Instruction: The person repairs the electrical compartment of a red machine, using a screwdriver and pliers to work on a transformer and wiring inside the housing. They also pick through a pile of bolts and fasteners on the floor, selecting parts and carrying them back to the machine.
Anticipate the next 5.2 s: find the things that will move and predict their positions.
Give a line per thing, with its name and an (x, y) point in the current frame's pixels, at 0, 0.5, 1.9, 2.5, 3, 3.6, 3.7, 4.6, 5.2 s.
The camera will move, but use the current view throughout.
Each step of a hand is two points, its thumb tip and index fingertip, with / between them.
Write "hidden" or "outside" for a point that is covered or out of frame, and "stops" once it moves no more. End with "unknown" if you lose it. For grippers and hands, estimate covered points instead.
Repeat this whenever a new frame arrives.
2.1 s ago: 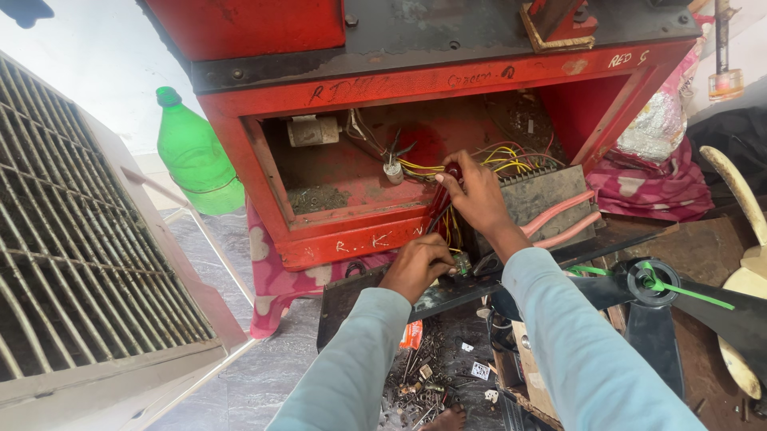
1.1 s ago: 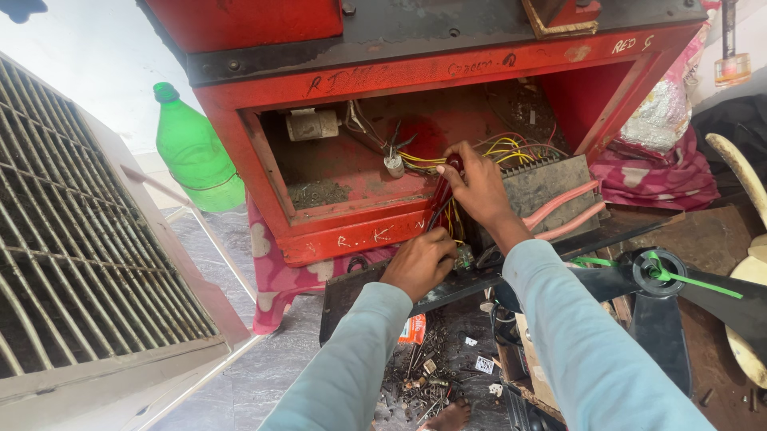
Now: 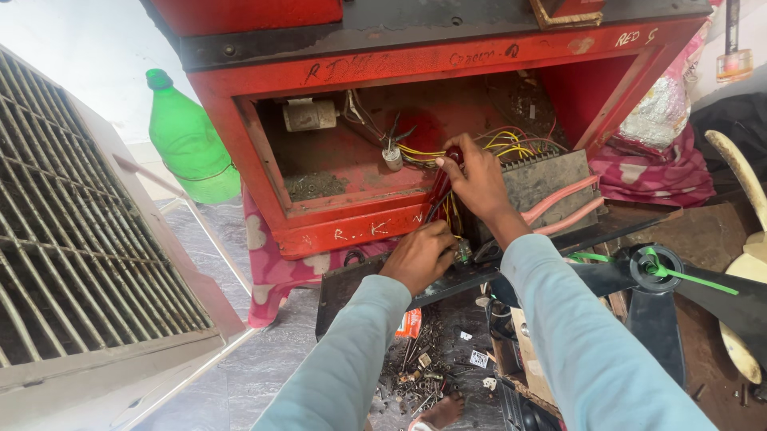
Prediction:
red-handled screwdriver: (440, 186) (440, 185) (495, 168) (486, 173) (480, 173) (472, 175) (475, 176) (461, 173) (458, 173)
left hand: (451, 255)/(450, 247) (450, 254)/(456, 246) (455, 248)/(453, 241) (451, 244)/(453, 237) (450, 244)/(450, 237) (444, 240)/(444, 233) (445, 240)/(444, 233) (445, 243)/(445, 236) (452, 241)/(447, 230)
right hand: (439, 159)/(450, 148) (439, 158)/(451, 146) (514, 88)/(517, 95) (498, 101)/(508, 106) (487, 129)/(514, 110) (477, 132)/(494, 103) (476, 130)/(498, 101) (451, 133)/(461, 105) (445, 136)/(452, 105)

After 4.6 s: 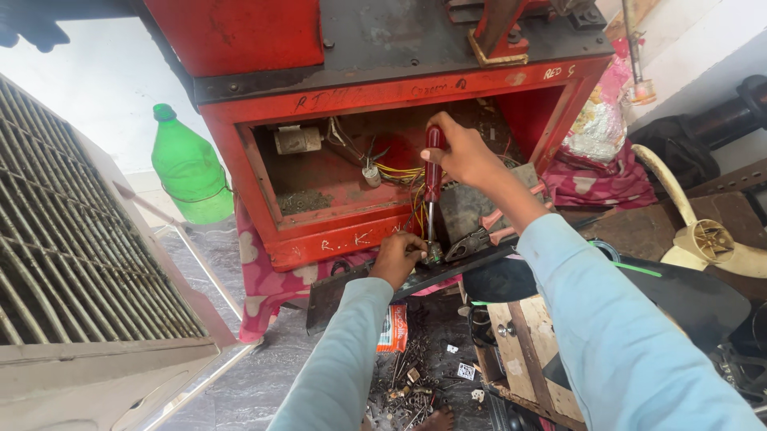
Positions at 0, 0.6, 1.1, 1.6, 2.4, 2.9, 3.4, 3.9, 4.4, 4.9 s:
red-handled screwdriver: (433, 188) (430, 187) (421, 188) (428, 188) (414, 190) (425, 190) (432, 188) (423, 194) (430, 190) (429, 189)
left hand: (424, 254)/(424, 248) (430, 251)/(426, 242) (430, 248)/(426, 245) (431, 249)/(429, 247) (438, 268)/(438, 245) (437, 267)/(436, 247) (436, 266)/(435, 247) (431, 260)/(435, 248) stops
right hand: (422, 153)/(430, 130) (417, 156)/(422, 129) (408, 156)/(407, 135) (404, 159)/(420, 138) (396, 153)/(401, 136) (411, 150)/(408, 136) (421, 148)/(429, 132) (409, 157)/(402, 146) (423, 151)/(417, 138) (418, 147)/(412, 132)

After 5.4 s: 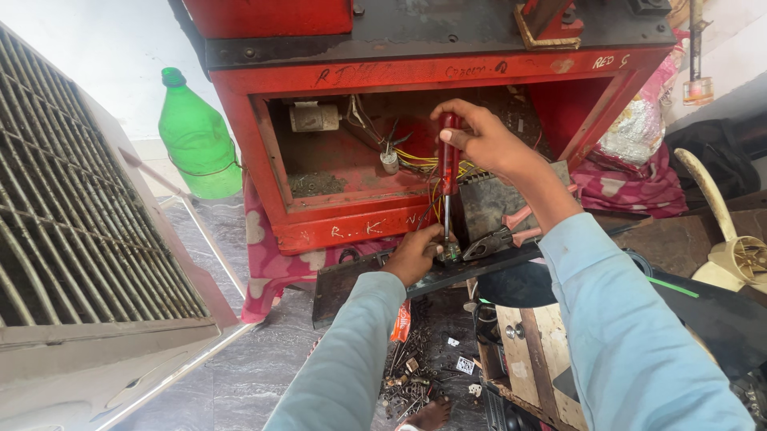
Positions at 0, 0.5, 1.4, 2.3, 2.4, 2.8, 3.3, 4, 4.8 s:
right hand: (441, 136)/(432, 118) (444, 137)/(442, 121) (436, 139)/(438, 123) (439, 142)/(442, 121) (428, 144)/(427, 122) (434, 143)/(431, 121) (439, 142)/(448, 115) (440, 138)/(434, 128) (441, 129)/(449, 144)

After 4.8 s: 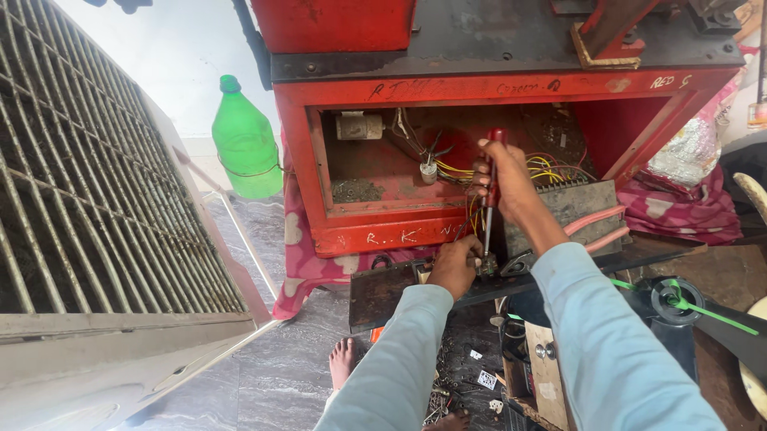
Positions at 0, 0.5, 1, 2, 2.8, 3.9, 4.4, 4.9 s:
right hand: (481, 141)/(488, 156) (468, 147)/(475, 155) (474, 146)/(479, 152) (489, 146)/(496, 157) (491, 130)/(478, 157) (506, 121)/(495, 157) (476, 125)/(469, 161) (490, 127)/(480, 157)

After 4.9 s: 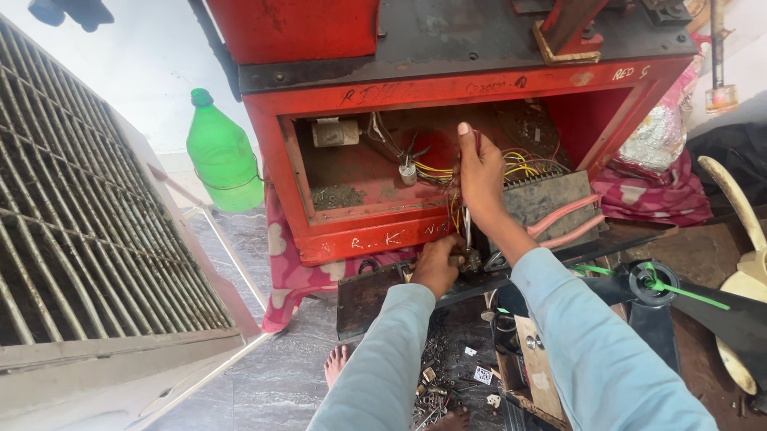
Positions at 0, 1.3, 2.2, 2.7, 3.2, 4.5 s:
red-handled screwdriver: (464, 195) (476, 190) (509, 197) (511, 196) (463, 206) (433, 387)
left hand: (457, 260)/(464, 246) (460, 261)/(464, 251) (462, 258)/(463, 250) (459, 258)/(459, 254) (458, 237)/(458, 229) (381, 385)/(381, 384)
right hand: (465, 126)/(458, 156) (500, 132)/(470, 159) (525, 146)/(495, 172) (541, 147)/(503, 173) (449, 213)/(460, 207) (426, 391)/(436, 388)

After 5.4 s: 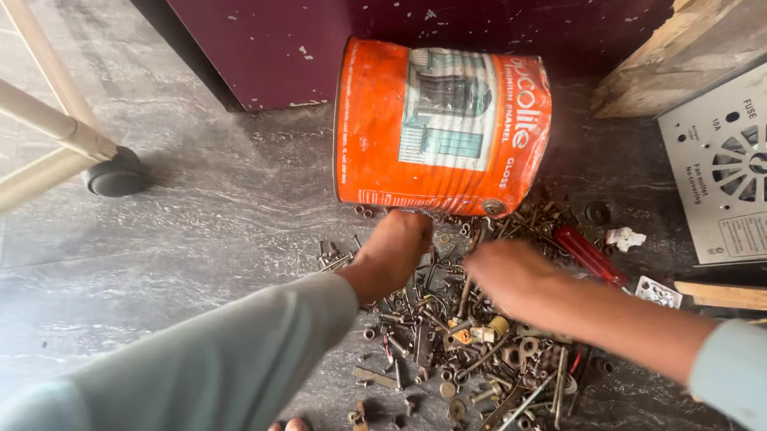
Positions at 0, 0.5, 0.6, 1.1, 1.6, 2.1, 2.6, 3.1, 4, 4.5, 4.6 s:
left hand: (419, 243)/(422, 247) (393, 261)/(390, 266) (386, 258)/(389, 266) (397, 269)/(397, 276) (414, 271)/(403, 271) (411, 269)/(416, 272) (426, 268)/(436, 267) (421, 270)/(430, 269) (434, 279)/(455, 272) (425, 285)/(465, 274) (425, 283)/(456, 277)
right hand: (496, 275)/(494, 276) (447, 282)/(437, 248) (448, 284)/(440, 250) (452, 290)/(467, 291) (467, 286)/(446, 267) (472, 283)/(457, 243) (492, 307)/(456, 280) (512, 284)/(483, 242) (500, 322)/(470, 281) (503, 280)/(491, 245) (505, 277)/(498, 241)

